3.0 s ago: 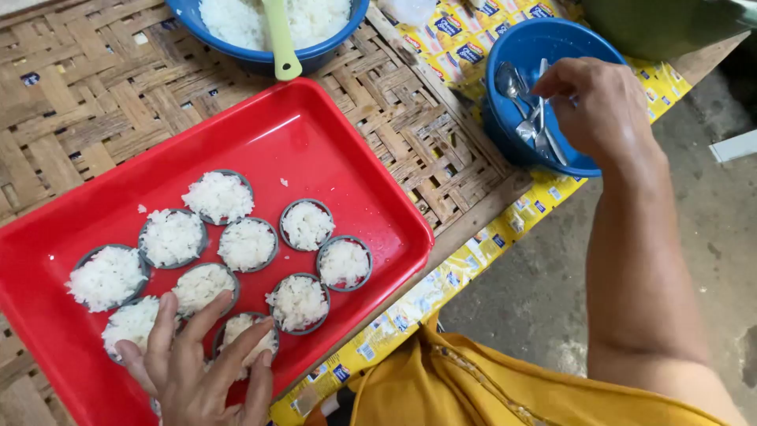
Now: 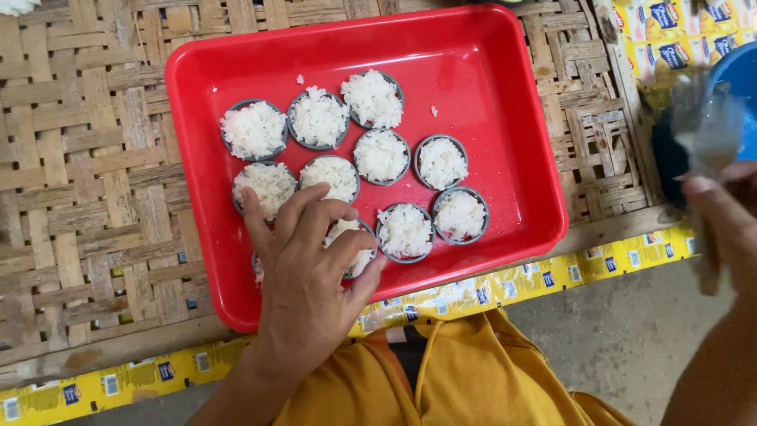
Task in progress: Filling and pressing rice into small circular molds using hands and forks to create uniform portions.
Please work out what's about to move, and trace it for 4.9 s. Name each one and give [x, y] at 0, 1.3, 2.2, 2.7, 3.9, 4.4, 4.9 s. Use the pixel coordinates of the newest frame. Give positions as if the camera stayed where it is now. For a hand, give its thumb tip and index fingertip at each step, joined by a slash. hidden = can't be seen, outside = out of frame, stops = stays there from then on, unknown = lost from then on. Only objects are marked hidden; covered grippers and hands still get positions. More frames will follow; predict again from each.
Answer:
plain-handled metal fork: [708, 189] [624, 204] [650, 182] [587, 232] [569, 215] [564, 212] [573, 237]
ornate-handled metal fork: [713, 180] [411, 209] [359, 216] [395, 231] [426, 235] [418, 232] [412, 232]
left hand: [382, 260]/[366, 255] [394, 223]/[403, 204] [377, 223]/[382, 192] [416, 227]/[429, 215] [446, 235]/[457, 223] [432, 236]/[447, 222] [429, 234]/[443, 221]
right hand: [699, 184]/[718, 179] [628, 191]/[609, 163] [737, 218]/[713, 231] [620, 217]/[643, 212] [608, 201]/[627, 194] [594, 196]/[615, 190] [612, 222]/[631, 214]

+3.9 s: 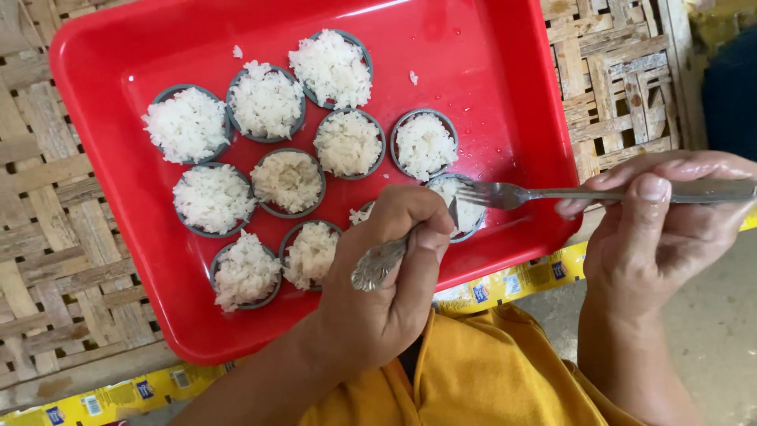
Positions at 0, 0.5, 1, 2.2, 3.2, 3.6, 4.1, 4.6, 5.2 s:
plain-handled metal fork: [597, 194] [592, 191] [601, 221] [585, 218] [596, 214] [592, 214] [599, 214] [578, 202] [582, 204]
ornate-handled metal fork: [408, 240] [400, 235] [391, 236] [389, 259] [355, 266] [361, 252] [367, 255] [365, 254] [326, 256]
left hand: [434, 238]/[447, 226] [418, 237]/[436, 223] [414, 236]/[429, 222] [411, 263]/[423, 251] [381, 260]/[390, 260] [388, 253]/[398, 244] [392, 256]/[404, 247] [391, 257]/[403, 247] [353, 246]/[353, 243]
right hand: [653, 177]/[680, 167] [634, 170]/[664, 162] [654, 203]/[682, 194] [624, 199]/[655, 190] [641, 195]/[671, 188] [635, 192]/[666, 189] [648, 192]/[682, 189] [620, 177]/[649, 178] [631, 179]/[662, 175]

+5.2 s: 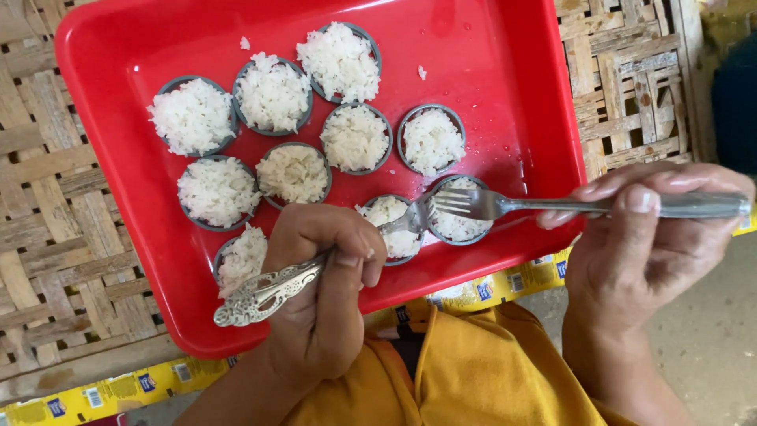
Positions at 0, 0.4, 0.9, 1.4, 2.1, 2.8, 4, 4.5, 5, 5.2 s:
plain-handled metal fork: [587, 206] [592, 212] [616, 149] [617, 139] [599, 125] [589, 142] [581, 117] [576, 139] [595, 139] [573, 187]
ornate-handled metal fork: [330, 256] [361, 248] [344, 164] [365, 167] [356, 162] [348, 154] [337, 158] [330, 157] [323, 157] [302, 228]
left hand: [357, 247]/[358, 243] [386, 245]/[399, 240] [383, 160]/[395, 152] [397, 168]/[410, 158] [384, 162]/[396, 155] [377, 154]/[393, 147] [363, 162]/[377, 156] [360, 157]/[369, 149] [355, 154]/[364, 146] [338, 226]/[350, 220]
right hand: [637, 182]/[668, 177] [640, 185]/[674, 181] [669, 119]/[701, 109] [674, 107]/[702, 98] [649, 91]/[681, 83] [627, 106]/[672, 92] [626, 82]/[668, 70] [622, 101]/[660, 85] [643, 108]/[681, 93] [606, 154]/[640, 137]

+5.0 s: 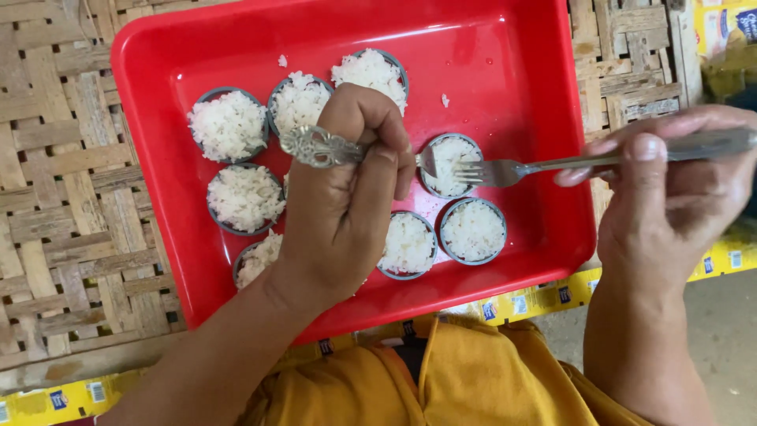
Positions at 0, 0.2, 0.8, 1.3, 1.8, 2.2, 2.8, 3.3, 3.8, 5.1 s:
plain-handled metal fork: [601, 160] [581, 200] [556, 224] [533, 219] [530, 222] [533, 229] [559, 233] [555, 239] [526, 233] [484, 207]
ornate-handled metal fork: [363, 153] [341, 215] [303, 273] [317, 275] [302, 270] [297, 281] [321, 271] [326, 273] [286, 284] [285, 292]
left hand: [390, 153]/[403, 145] [372, 216]/[387, 209] [331, 269]/[337, 262] [346, 277]/[350, 271] [328, 264]/[335, 260] [325, 277]/[328, 273] [348, 269]/[352, 268] [351, 269]/[355, 265] [313, 276]/[318, 273] [311, 285]/[315, 284]
right hand: [645, 135]/[679, 123] [612, 172]/[643, 158] [588, 203]/[617, 187] [555, 193]/[584, 185] [553, 197]/[580, 192] [559, 205]/[587, 194] [608, 213]/[622, 209] [584, 216]/[616, 211] [558, 206]/[587, 198] [509, 183]/[541, 176]

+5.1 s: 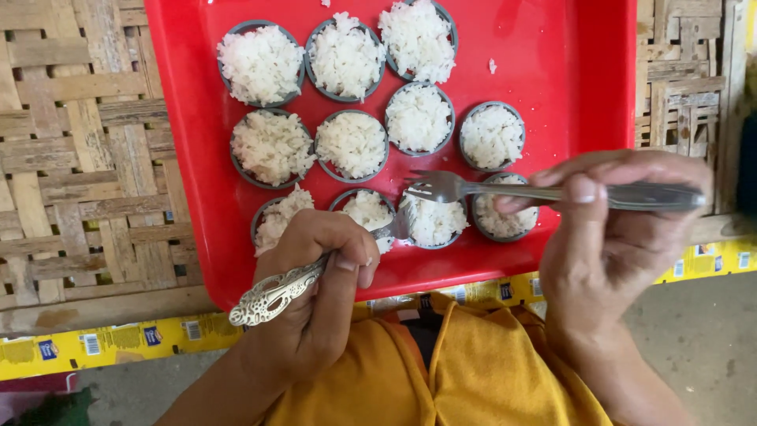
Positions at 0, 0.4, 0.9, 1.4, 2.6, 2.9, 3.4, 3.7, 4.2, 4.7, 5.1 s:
plain-handled metal fork: [546, 193] [552, 212] [565, 216] [574, 225] [557, 242] [578, 240] [589, 231] [616, 237] [612, 233] [601, 234] [518, 208]
ornate-handled metal fork: [326, 262] [333, 258] [297, 271] [337, 259] [332, 267] [335, 263] [347, 270] [346, 277] [347, 263] [372, 248] [248, 287]
left hand: [353, 256]/[363, 257] [361, 254]/[370, 256] [329, 259]/[327, 258] [363, 257]/[370, 260] [359, 262]/[367, 262] [361, 259]/[371, 259] [371, 267]/[378, 269] [372, 278]/[380, 278] [372, 265]/[381, 262] [393, 253]/[401, 246] [277, 282]/[272, 280]
right hand: [579, 170]/[624, 166] [586, 192]/[621, 193] [611, 195]/[644, 192] [624, 206]/[657, 196] [575, 234]/[613, 227] [606, 228]/[632, 219] [624, 220]/[661, 207] [682, 226]/[695, 215] [670, 218]/[688, 210] [676, 217]/[689, 210] [550, 186]/[584, 180]

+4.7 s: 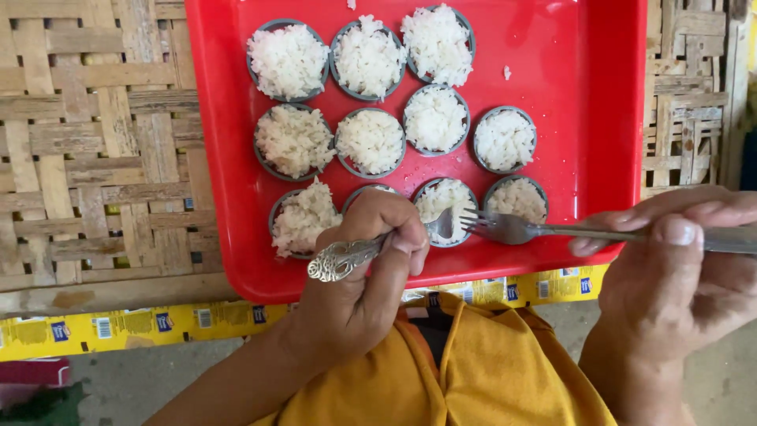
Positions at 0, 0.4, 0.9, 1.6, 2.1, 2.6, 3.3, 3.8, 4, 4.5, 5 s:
plain-handled metal fork: [609, 234] [531, 204] [532, 206] [518, 193] [505, 188] [504, 192] [484, 197] [498, 213] [533, 213] [552, 221] [519, 215]
ornate-handled metal fork: [386, 240] [263, 274] [260, 263] [273, 271] [265, 286] [254, 297] [246, 309] [247, 303] [251, 307] [261, 288] [266, 302]
left hand: [405, 246]/[415, 238] [291, 271]/[288, 268] [287, 252]/[289, 253] [301, 261]/[307, 263] [294, 280]/[298, 279] [282, 288]/[280, 291] [274, 303]/[268, 306] [275, 294]/[272, 298] [284, 299]/[278, 304] [288, 282]/[290, 283] [297, 296]/[300, 298]
right hand: [684, 218]/[698, 212] [563, 184]/[597, 178] [556, 180]/[594, 171] [546, 167]/[577, 163] [540, 168]/[576, 155] [526, 173]/[560, 162] [512, 174]/[539, 164] [522, 191]/[554, 179] [579, 192]/[611, 175] [593, 203]/[630, 188] [552, 197]/[585, 183]

